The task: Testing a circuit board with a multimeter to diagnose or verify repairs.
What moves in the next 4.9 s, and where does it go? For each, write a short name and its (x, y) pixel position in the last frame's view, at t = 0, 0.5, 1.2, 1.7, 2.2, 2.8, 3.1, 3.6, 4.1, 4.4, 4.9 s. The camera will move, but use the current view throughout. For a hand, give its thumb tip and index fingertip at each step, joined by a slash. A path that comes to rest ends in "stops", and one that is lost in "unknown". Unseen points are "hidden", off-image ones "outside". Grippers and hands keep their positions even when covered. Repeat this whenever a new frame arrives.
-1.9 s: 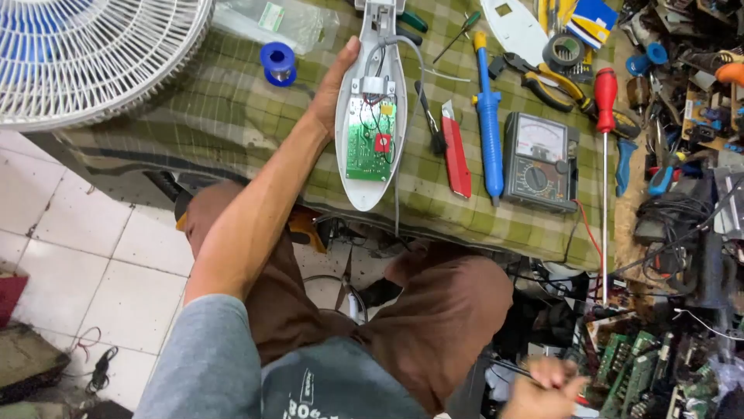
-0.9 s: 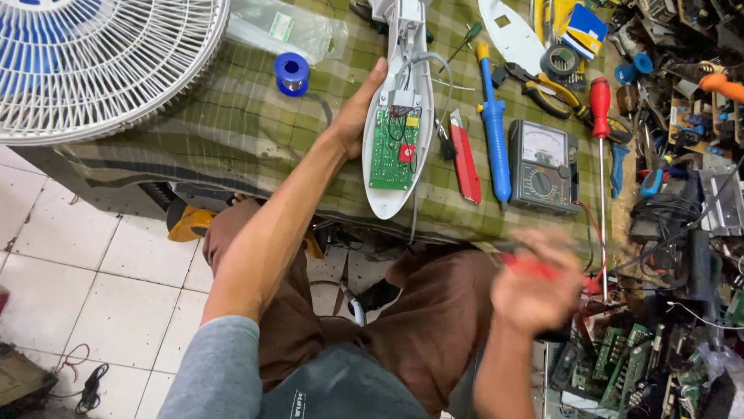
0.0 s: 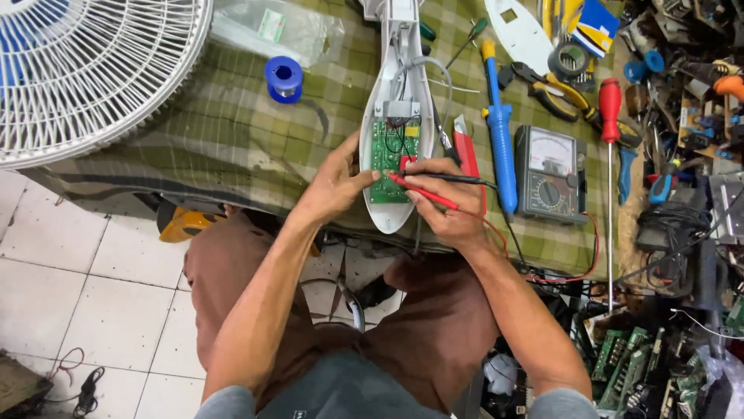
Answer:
red and black multimeter probes: (432, 186) (426, 178) (429, 175) (436, 173) (440, 178) (433, 179) (432, 178) (433, 178) (432, 178) (441, 171) (445, 170)
white fan housing with circuit board: (398, 120) (401, 121) (403, 122) (403, 119) (403, 121) (406, 123) (405, 123) (406, 123) (407, 122) (415, 122) (417, 124)
left hand: (381, 177)/(376, 122) (389, 171)/(380, 123) (388, 173)/(377, 123) (388, 174)/(382, 130) (392, 178)/(385, 128) (382, 175)/(376, 126) (383, 173)/(377, 126) (385, 173)/(377, 125) (386, 173)/(381, 122) (395, 172)/(389, 121) (396, 174)/(392, 123)
right hand: (409, 190)/(405, 180) (401, 180)/(397, 168) (408, 178)/(402, 166) (414, 178)/(405, 165) (417, 182)/(412, 168) (411, 183)/(406, 170) (410, 181)/(405, 169) (411, 180)/(406, 167) (411, 181)/(406, 167) (420, 171)/(416, 156) (424, 169)/(421, 155)

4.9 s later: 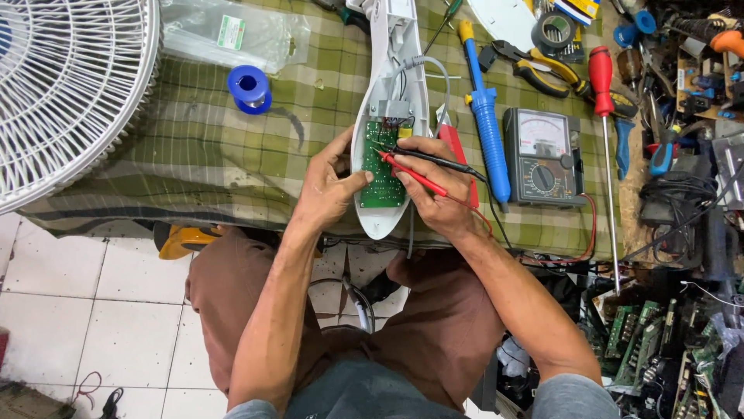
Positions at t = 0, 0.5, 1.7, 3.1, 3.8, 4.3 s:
red and black multimeter probes: (423, 169) (427, 166) (424, 168) (402, 173) (397, 175) (399, 178)
left hand: (375, 177)/(365, 122) (373, 176)/(362, 123) (375, 179)/(360, 128) (367, 170)/(350, 127) stops
right hand: (401, 171)/(396, 156) (402, 168)/(398, 155) (399, 171)/(395, 157) (382, 174)/(377, 160) stops

